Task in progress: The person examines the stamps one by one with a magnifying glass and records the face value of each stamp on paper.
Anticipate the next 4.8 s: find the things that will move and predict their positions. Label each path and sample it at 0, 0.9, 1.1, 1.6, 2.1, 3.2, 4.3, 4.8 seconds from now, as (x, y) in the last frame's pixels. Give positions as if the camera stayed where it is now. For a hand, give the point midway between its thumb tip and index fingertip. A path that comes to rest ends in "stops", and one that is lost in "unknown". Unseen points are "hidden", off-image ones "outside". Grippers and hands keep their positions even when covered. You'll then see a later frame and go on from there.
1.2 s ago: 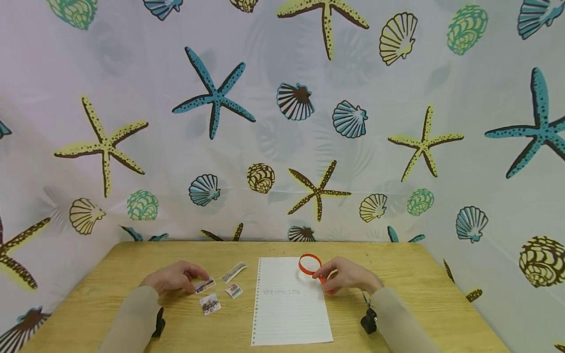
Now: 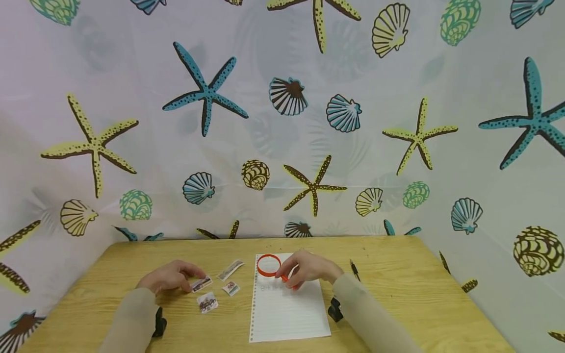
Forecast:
red magnifying glass: (274, 270) (247, 275) (243, 275) (237, 276) (225, 280) (207, 286) (202, 291) (201, 290)
right hand: (267, 271) (245, 274) (241, 275) (235, 275) (226, 278) (211, 283) stops

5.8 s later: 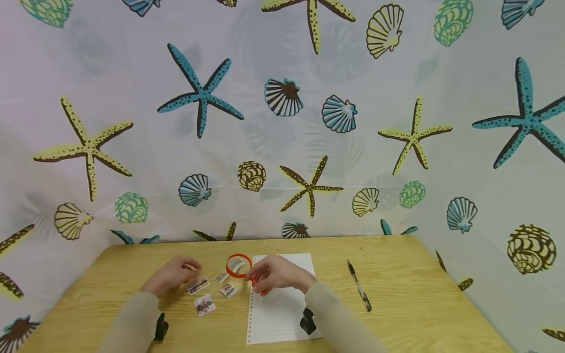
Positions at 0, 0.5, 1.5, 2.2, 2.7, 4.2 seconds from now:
red magnifying glass: (244, 270) (272, 264) (308, 266) (324, 270) stops
left hand: (194, 261) (214, 254) (255, 263) (264, 270) (264, 277) (264, 280)
right hand: (239, 274) (261, 268) (291, 269) (304, 271) (306, 273) (321, 265)

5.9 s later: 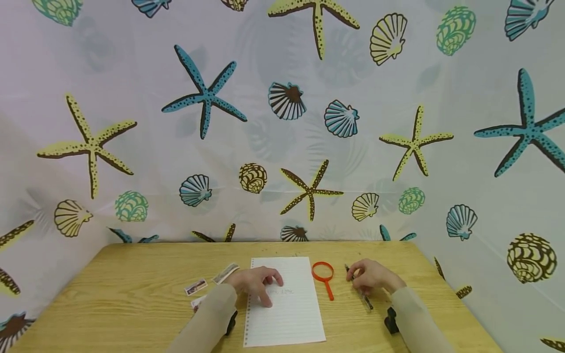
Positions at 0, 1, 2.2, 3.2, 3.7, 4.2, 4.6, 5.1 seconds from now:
black pen: (359, 290) (346, 272) (337, 269) (324, 269) stops
right hand: (329, 272) (318, 255) (306, 260) (289, 270) stops

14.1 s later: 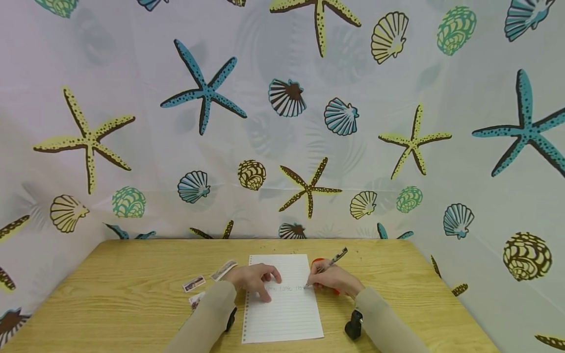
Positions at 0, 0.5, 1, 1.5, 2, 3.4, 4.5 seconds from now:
black pen: (327, 267) (328, 266) (329, 265) (331, 272) (328, 278) (347, 281) (356, 285)
right hand: (293, 271) (293, 269) (290, 261) (293, 260) (301, 253) (318, 257) (326, 263)

